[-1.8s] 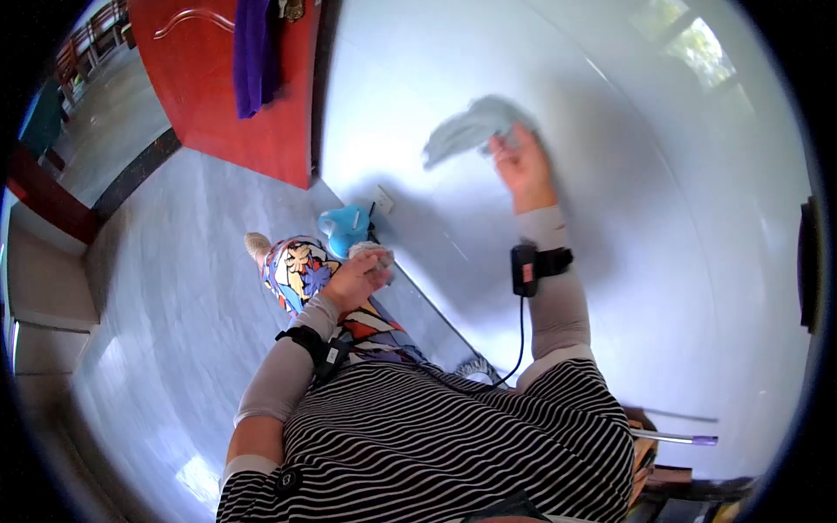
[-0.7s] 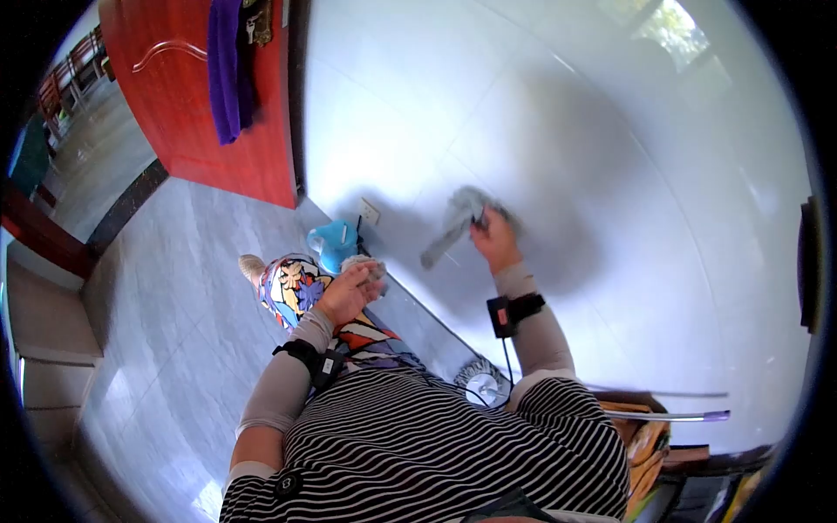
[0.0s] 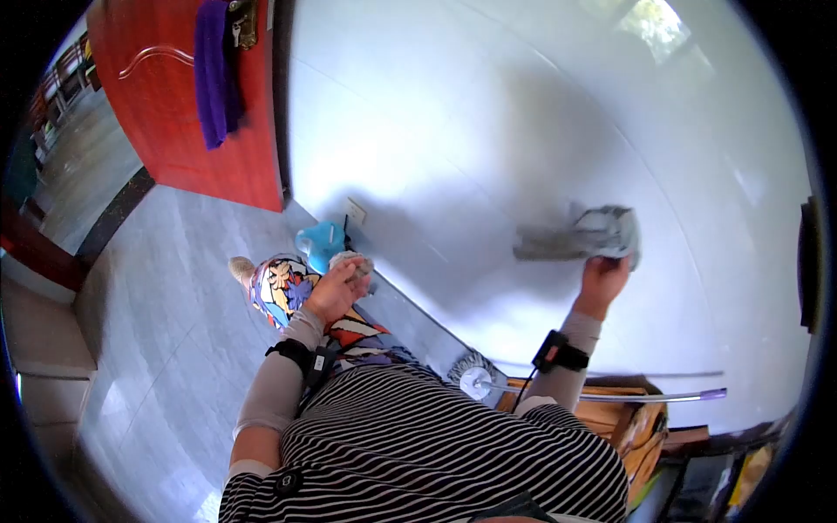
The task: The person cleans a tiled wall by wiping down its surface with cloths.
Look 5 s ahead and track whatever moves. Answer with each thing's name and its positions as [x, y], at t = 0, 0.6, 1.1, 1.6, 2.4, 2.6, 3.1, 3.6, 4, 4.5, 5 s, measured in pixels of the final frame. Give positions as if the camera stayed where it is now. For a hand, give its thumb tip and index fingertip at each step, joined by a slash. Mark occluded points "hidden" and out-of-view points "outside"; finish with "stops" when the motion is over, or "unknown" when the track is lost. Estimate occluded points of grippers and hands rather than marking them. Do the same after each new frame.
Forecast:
large gray-green cloth: [591, 235] [432, 234] [378, 273] [403, 293] [421, 110] [476, 41] [538, 133] [525, 39] outside [603, 118] outside
small beige-gray cloth: [353, 268] [378, 253] [411, 265] [452, 299] [777, 208] hidden hidden hidden hidden hidden [769, 219]
left hand: [351, 265]/[361, 260] [382, 249]/[400, 250] [360, 262]/[385, 258] [387, 283]/[408, 274] [409, 97]/[418, 89] [476, 42]/[469, 24] [509, 156]/[529, 157] [496, 44]/[513, 33] outside [570, 90]/[602, 112] outside
right hand: [619, 247]/[622, 230] [453, 230]/[441, 218] [439, 239]/[436, 224] [442, 282]/[422, 274] [763, 189]/[773, 213] [759, 191]/[771, 212] [771, 199]/[786, 216] [767, 199]/[775, 220] [770, 199]/[780, 218] [772, 203]/[782, 219] [771, 212]/[781, 227]

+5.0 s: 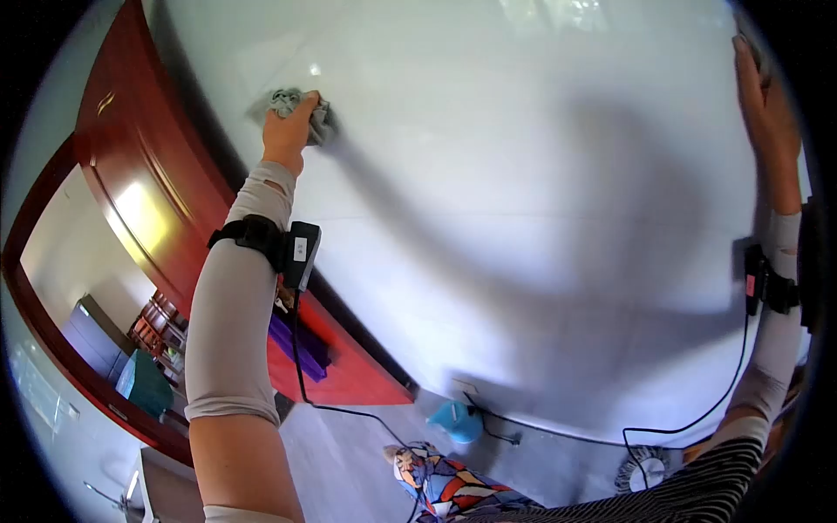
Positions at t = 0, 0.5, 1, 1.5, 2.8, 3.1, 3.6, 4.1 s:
large gray-green cloth: [298, 112] [533, 25] [514, 112] [484, 33] [616, 199] [419, 67] [540, 25] [644, 150]
left hand: [316, 91]/[300, 97] [533, 91]/[548, 28] [474, 157]/[496, 123] [498, 98]/[486, 27] [564, 208]/[596, 196] [421, 119]/[410, 68] [563, 92]/[551, 20] [615, 178]/[628, 159]

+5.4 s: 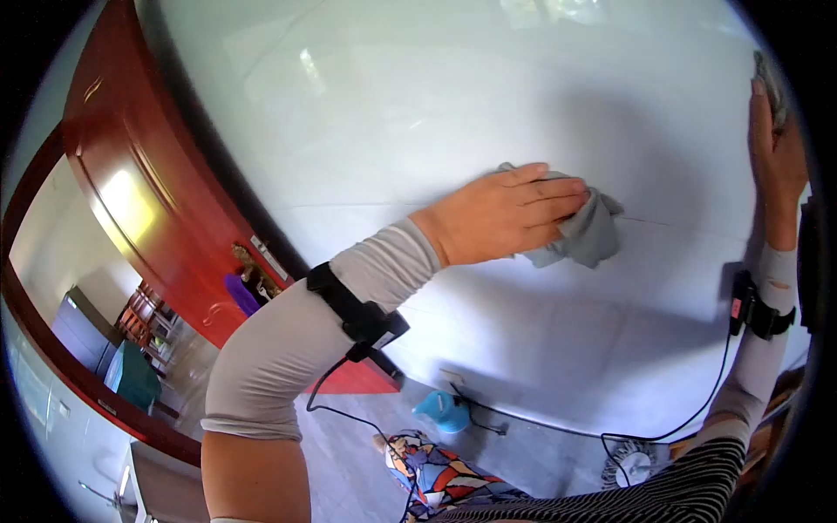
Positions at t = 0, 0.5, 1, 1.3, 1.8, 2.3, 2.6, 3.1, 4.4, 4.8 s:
large gray-green cloth: [578, 225] [363, 16] [617, 144] [493, 209] outside [641, 198] [481, 200] [435, 21] [545, 140] [479, 264]
left hand: [537, 229]/[544, 223] [402, 31]/[366, 13] [559, 164]/[587, 137] [447, 214]/[474, 201] outside [588, 204]/[622, 189] [424, 196]/[453, 188] [471, 39]/outside [525, 196]/[551, 151] [443, 274]/[458, 267]

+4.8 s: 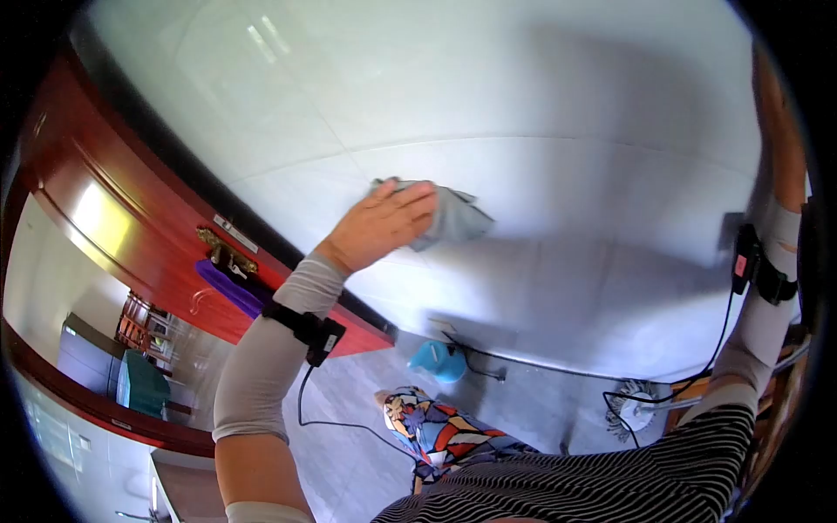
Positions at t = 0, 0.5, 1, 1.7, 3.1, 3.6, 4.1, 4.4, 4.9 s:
large gray-green cloth: [446, 214] [374, 71] [515, 130] [537, 125] [428, 117] [363, 93] [451, 237] [359, 130] [430, 185]
left hand: [407, 231]/[423, 220] [412, 122]/[380, 66] [485, 181]/[506, 151] [510, 174]/[520, 150] [417, 164]/[430, 126] [369, 149]/[361, 100] [432, 264]/[443, 236] [379, 181]/[367, 143] [421, 221]/[431, 188]

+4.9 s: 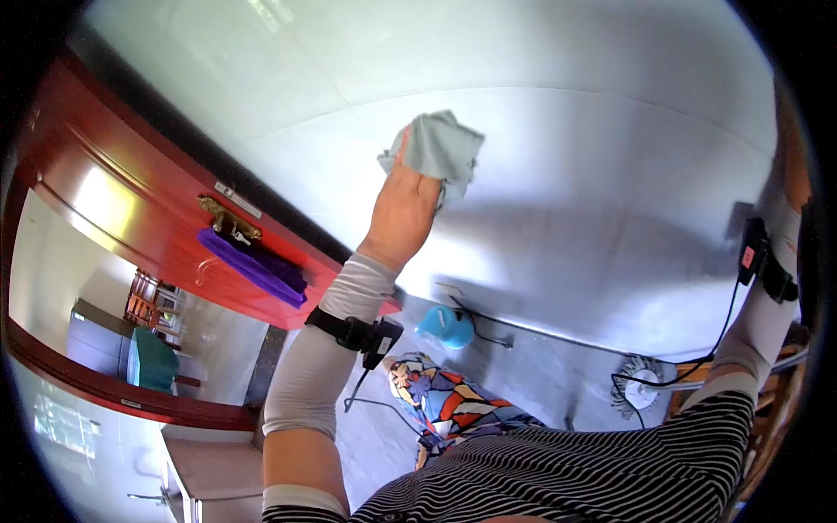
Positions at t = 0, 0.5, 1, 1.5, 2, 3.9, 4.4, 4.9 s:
large gray-green cloth: [439, 150] [468, 152] [468, 158] [384, 121] [377, 200] hidden hidden [476, 247]
left hand: [430, 186]/[440, 153] [454, 187]/[464, 150] [456, 193]/[466, 157] [391, 162]/[383, 116] [395, 193]/[372, 188] unknown

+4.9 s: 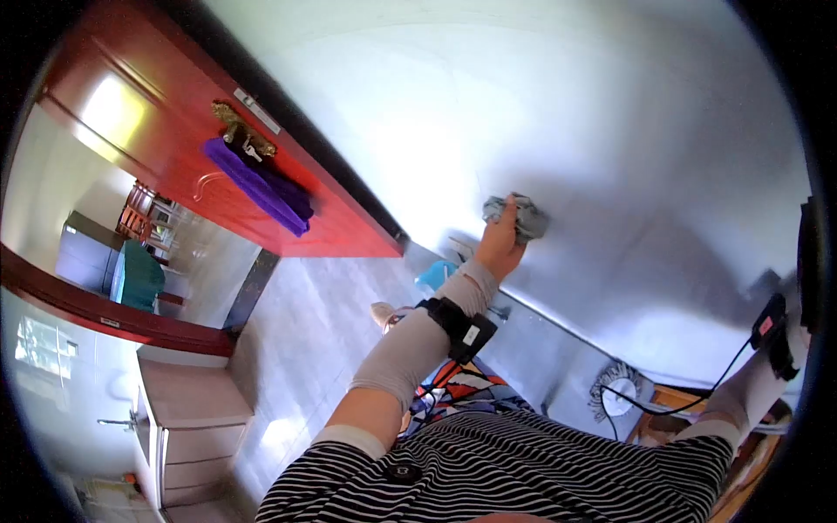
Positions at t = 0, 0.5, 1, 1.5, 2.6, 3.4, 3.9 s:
large gray-green cloth: [521, 216] [369, 53] outside [375, 1] [473, 11] [754, 96] [538, 147]
left hand: [519, 199]/[523, 196] [381, 43]/[342, 39] outside [402, 39]/outside [467, 69]/[491, 19] [694, 90]/[726, 85] [526, 200]/[537, 149]

